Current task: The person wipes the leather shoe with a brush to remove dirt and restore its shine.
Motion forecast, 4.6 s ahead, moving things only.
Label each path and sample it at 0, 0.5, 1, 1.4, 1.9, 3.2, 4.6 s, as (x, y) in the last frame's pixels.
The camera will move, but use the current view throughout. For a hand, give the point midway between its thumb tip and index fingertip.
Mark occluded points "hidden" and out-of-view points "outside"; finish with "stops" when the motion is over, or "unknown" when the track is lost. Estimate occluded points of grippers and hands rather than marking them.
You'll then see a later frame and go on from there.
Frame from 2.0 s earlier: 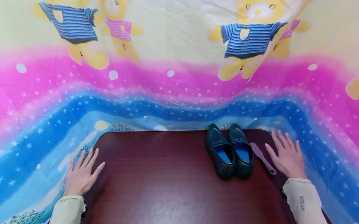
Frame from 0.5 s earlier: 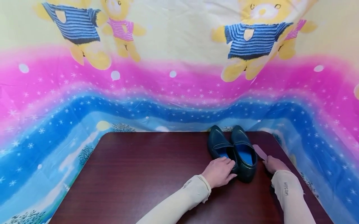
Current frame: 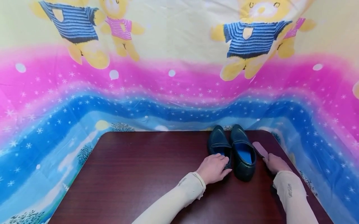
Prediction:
dark green leather loafer: (219, 147) (216, 149) (207, 149) (200, 148) (199, 149) (193, 142) (193, 142)
pink shoe brush: (264, 154) (266, 141) (256, 134) (246, 135) (240, 135) (224, 131) (176, 154)
left hand: (231, 168) (213, 165) (195, 158) (181, 149) (180, 146) (174, 143) (176, 149)
right hand: (268, 161) (268, 149) (259, 142) (250, 142) (243, 143) (228, 140) (181, 157)

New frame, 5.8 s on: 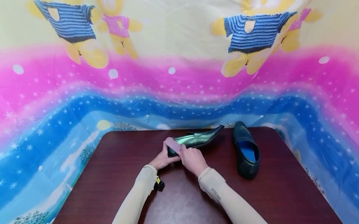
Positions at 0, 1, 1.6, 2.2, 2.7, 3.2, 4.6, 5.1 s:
pink shoe brush: (178, 149) (181, 147) (184, 150) (181, 147) (182, 144) (184, 148) (183, 145) (196, 140)
right hand: (183, 153) (187, 152) (190, 154) (187, 152) (187, 148) (190, 152) (188, 149) (199, 147)

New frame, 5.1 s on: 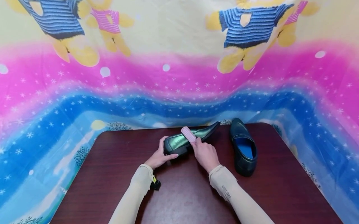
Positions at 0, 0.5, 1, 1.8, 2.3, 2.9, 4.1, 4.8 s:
pink shoe brush: (192, 139) (186, 148) (200, 141) (192, 142) (201, 138) (194, 142) (196, 146) (204, 139)
right hand: (196, 146) (191, 153) (205, 148) (197, 148) (205, 145) (199, 149) (202, 153) (208, 146)

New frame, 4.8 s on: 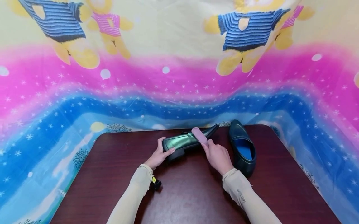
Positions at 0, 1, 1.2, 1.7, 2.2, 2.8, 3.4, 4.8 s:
dark green leather loafer: (189, 141) (182, 144) (182, 144) (182, 144) (182, 144) (182, 144) (180, 145) (176, 146)
left hand: (172, 143) (164, 143) (165, 144) (164, 144) (164, 144) (164, 144) (161, 143) (157, 143)

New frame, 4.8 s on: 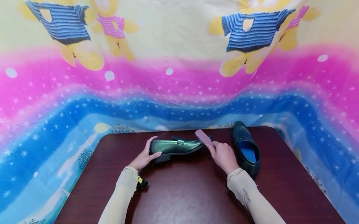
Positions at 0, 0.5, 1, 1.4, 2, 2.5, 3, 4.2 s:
pink shoe brush: (208, 142) (203, 141) (207, 142) (214, 138) (199, 145) (194, 151) (204, 149) (205, 149)
right hand: (210, 147) (207, 147) (210, 147) (217, 144) (202, 150) (197, 156) (207, 155) (209, 154)

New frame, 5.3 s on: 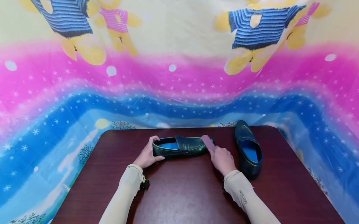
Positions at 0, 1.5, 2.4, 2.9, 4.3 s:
pink shoe brush: (210, 147) (213, 140) (210, 141) (194, 142) (201, 140)
right hand: (214, 152) (211, 143) (209, 143) (195, 141) (201, 138)

